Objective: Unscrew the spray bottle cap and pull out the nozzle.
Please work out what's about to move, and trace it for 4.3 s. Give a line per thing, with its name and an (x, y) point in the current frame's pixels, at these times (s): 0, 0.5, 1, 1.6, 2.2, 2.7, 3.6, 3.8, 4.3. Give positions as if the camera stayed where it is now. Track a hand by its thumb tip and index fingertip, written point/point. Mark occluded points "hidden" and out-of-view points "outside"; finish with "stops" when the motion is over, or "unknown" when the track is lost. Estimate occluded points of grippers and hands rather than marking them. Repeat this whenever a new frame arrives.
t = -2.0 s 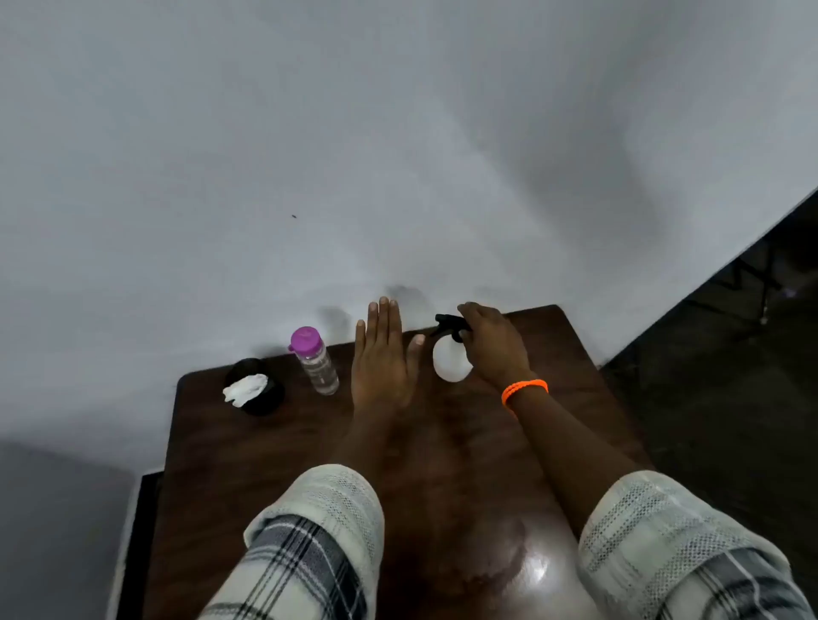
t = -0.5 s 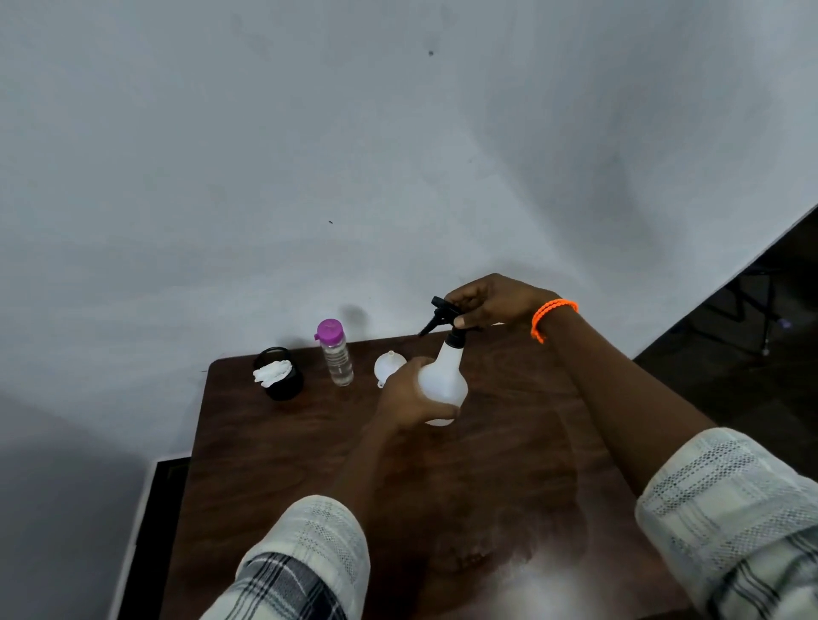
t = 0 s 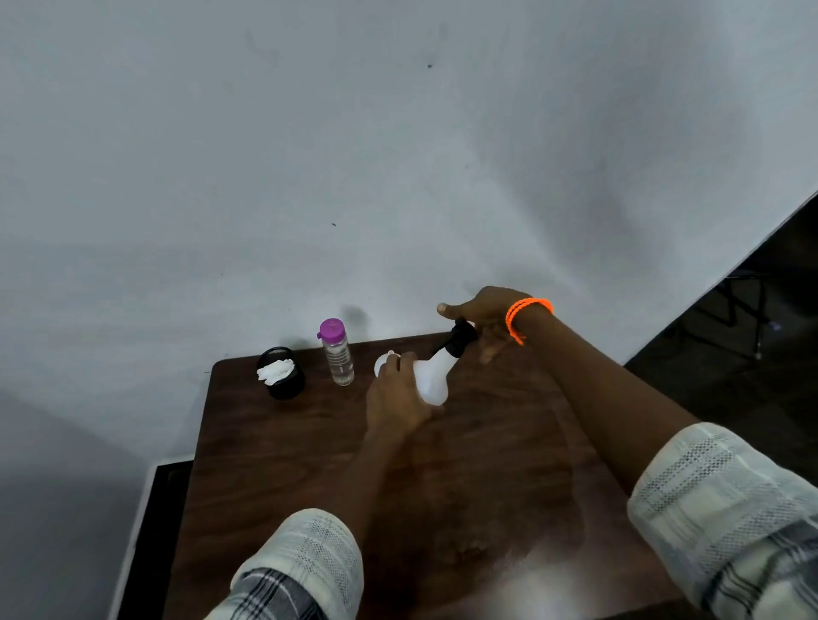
white plastic spray bottle body: (429, 382) (428, 396) (422, 396) (416, 403) (418, 405) stops
black spray nozzle with tube: (463, 334) (467, 344) (430, 329) (416, 340) (421, 341) stops
left hand: (447, 407)/(418, 361) (441, 425)/(427, 380) (440, 420)/(414, 379) (432, 428)/(406, 384) (433, 431)/(407, 381) (437, 436)/(412, 387) (437, 435)/(410, 384) (436, 436)/(410, 386) (433, 439)/(409, 391)
right hand: (437, 310)/(469, 324) (463, 355)/(448, 338) (448, 328)/(441, 303) (421, 370)/(410, 347) (411, 374)/(424, 331) (419, 377)/(434, 340) (424, 378)/(428, 349) (418, 376)/(429, 349) (427, 376)/(426, 349)

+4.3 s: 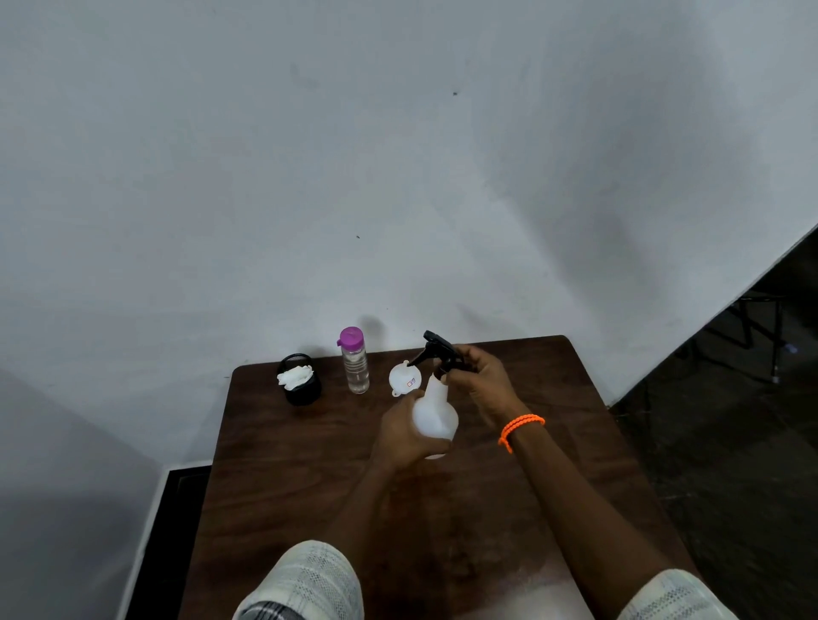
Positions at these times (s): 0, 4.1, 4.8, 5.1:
white plastic spray bottle body: (435, 418) (400, 450) (400, 477) (402, 485)
black spray nozzle with tube: (444, 353) (518, 336) (448, 439) (443, 458)
left hand: (449, 445)/(426, 398) (415, 482)/(393, 434) (415, 502)/(394, 455) (417, 509)/(392, 460)
right hand: (445, 384)/(444, 358) (508, 360)/(509, 350) (453, 459)/(454, 445) (450, 478)/(453, 463)

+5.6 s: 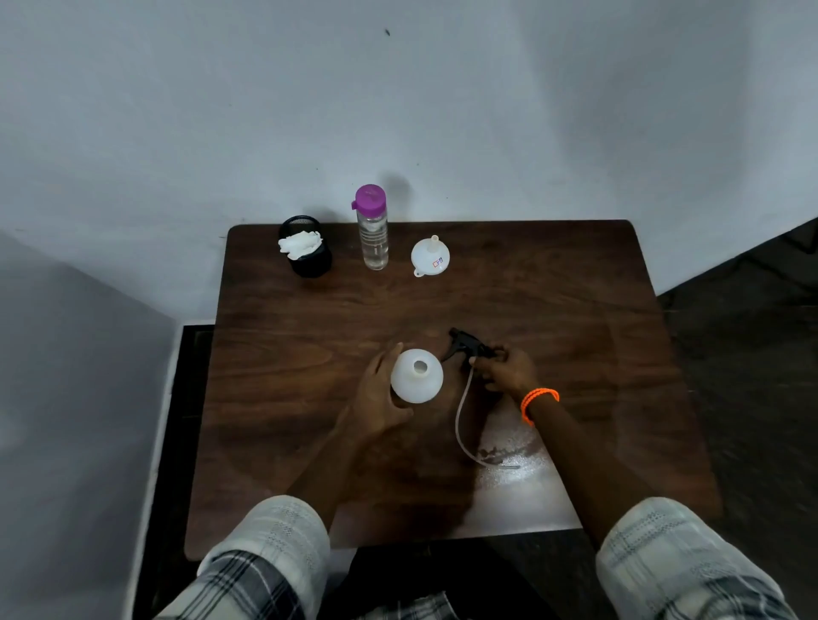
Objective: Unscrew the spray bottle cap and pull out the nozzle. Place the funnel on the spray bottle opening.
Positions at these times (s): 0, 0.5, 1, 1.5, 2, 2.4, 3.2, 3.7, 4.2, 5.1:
white plastic funnel: (429, 256) (429, 256) (430, 251) (428, 257) (433, 264) (444, 259) (452, 315) (431, 341) (425, 360) (421, 360)
left hand: (417, 409)/(396, 346) (373, 344)/(381, 310) (429, 277)/(426, 258) (428, 284)/(424, 269) (423, 286)/(422, 271) (426, 267)/(427, 261) (424, 311)/(411, 294) (396, 339)/(387, 323) (394, 356)/(386, 341) (365, 289)/(358, 287)
right hand: (471, 364)/(485, 350) (469, 304)/(476, 302) (449, 251)/(447, 254) (444, 249)/(438, 269) (450, 246)/(448, 267) (474, 237)/(461, 260) (480, 306)/(479, 309) (459, 333)/(459, 336) (454, 353)/(454, 355) (443, 295)/(447, 304)

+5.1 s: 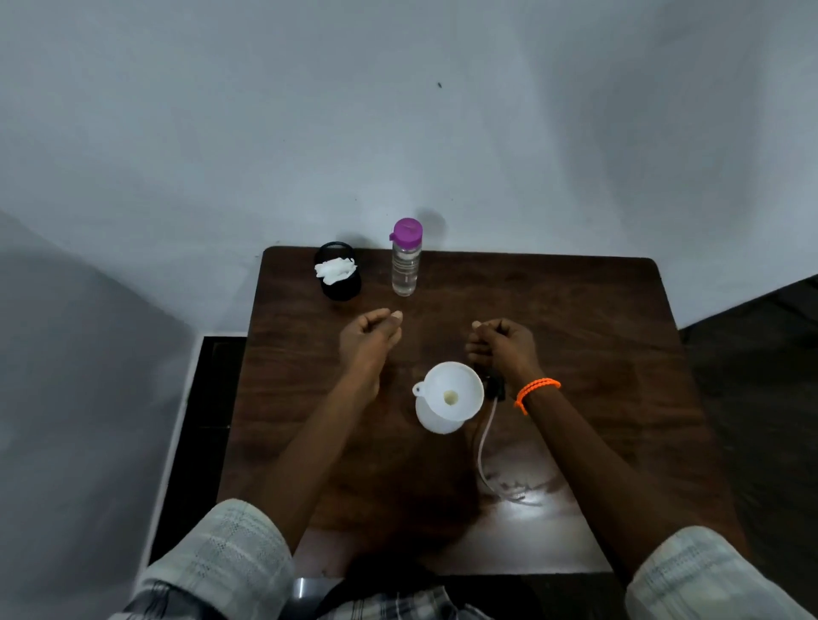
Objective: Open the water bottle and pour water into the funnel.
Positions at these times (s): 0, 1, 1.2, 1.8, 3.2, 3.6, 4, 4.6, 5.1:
clear water bottle: (405, 267) (438, 255) (467, 242) (522, 285) (516, 308) stops
purple bottle cap: (406, 233) (429, 202) (463, 173) (533, 184) (514, 206) (508, 204) (501, 206) (510, 206) (515, 212)
left hand: (400, 319)/(392, 316) (457, 230)/(434, 231) (483, 205)/(470, 196) (541, 196)/(564, 142) (518, 249)/(502, 166) (523, 237)/(512, 176) (520, 234)/(509, 181) (515, 247)/(524, 179) (524, 248)/(516, 190)
right hand: (474, 328)/(477, 337) (427, 265)/(436, 237) (452, 246)/(460, 222) (520, 300)/(500, 260) (502, 322)/(498, 282) (497, 323)/(495, 283) (497, 321)/(493, 283) (496, 320)/(496, 283) (502, 322)/(502, 286)

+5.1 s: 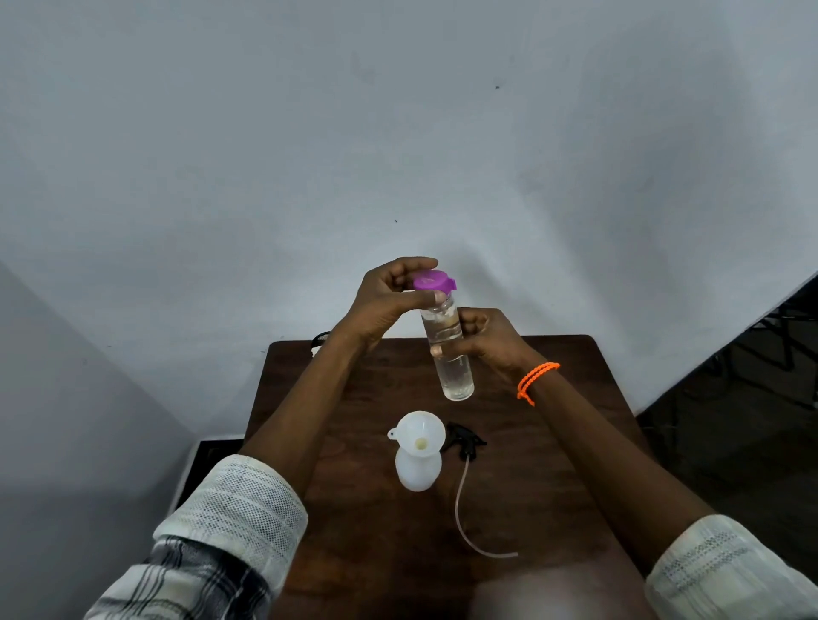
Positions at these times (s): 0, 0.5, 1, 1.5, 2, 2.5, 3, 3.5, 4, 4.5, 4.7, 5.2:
clear water bottle: (447, 344) (448, 347) (447, 345) (447, 345) (450, 344) (450, 346) (464, 383) (470, 417) (473, 425) (476, 424) (477, 422) (483, 420)
purple bottle cap: (433, 283) (431, 285) (426, 286) (427, 285) (434, 283) (418, 280) (396, 377) (377, 457) stops
left hand: (439, 302)/(433, 271) (449, 297)/(433, 274) (445, 301)/(435, 270) (445, 299)/(433, 276) (442, 300)/(442, 272) (422, 281)/(423, 275) (377, 378)/(378, 372) (394, 427)/(390, 445) stops
right hand: (435, 353)/(435, 331) (437, 357)/(436, 334) (436, 358)/(437, 335) (434, 355)/(437, 334) (437, 354)/(440, 330) (440, 363)/(444, 338) (456, 409)/(454, 371) (476, 445)/(466, 405) (474, 445)/(467, 420) (471, 436)/(472, 419) (470, 434)/(474, 418) (477, 431)/(477, 409)

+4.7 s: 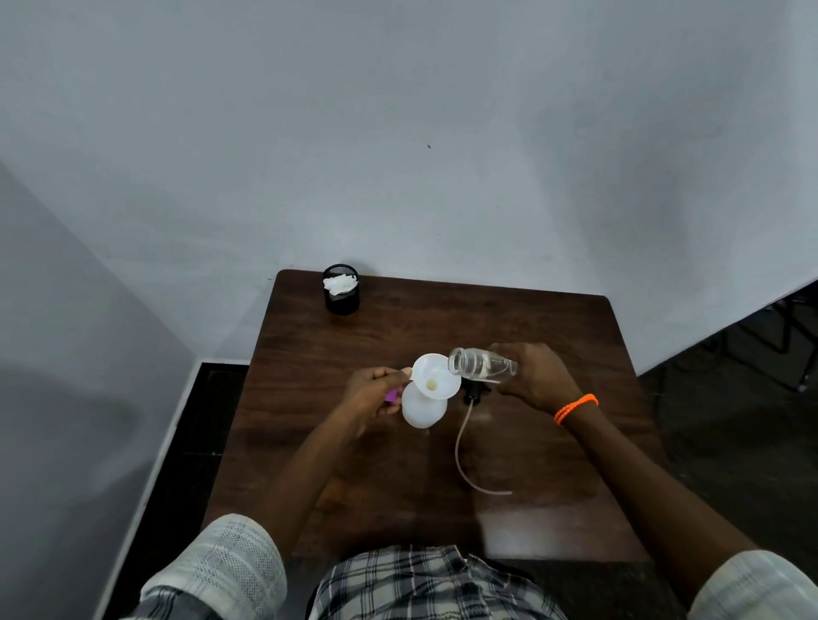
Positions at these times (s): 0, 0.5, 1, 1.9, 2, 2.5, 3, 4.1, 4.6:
clear water bottle: (493, 368) (499, 367) (503, 366) (502, 363) (502, 363) (502, 362) (505, 358) (510, 350) (513, 348)
right hand: (486, 379)/(491, 364) (491, 376)/(492, 356) (493, 377)/(493, 351) (496, 379)/(491, 347) (497, 377)/(490, 346) (507, 378)/(494, 349) (509, 372)/(495, 341) (511, 368)/(498, 337) (512, 366)/(498, 338)

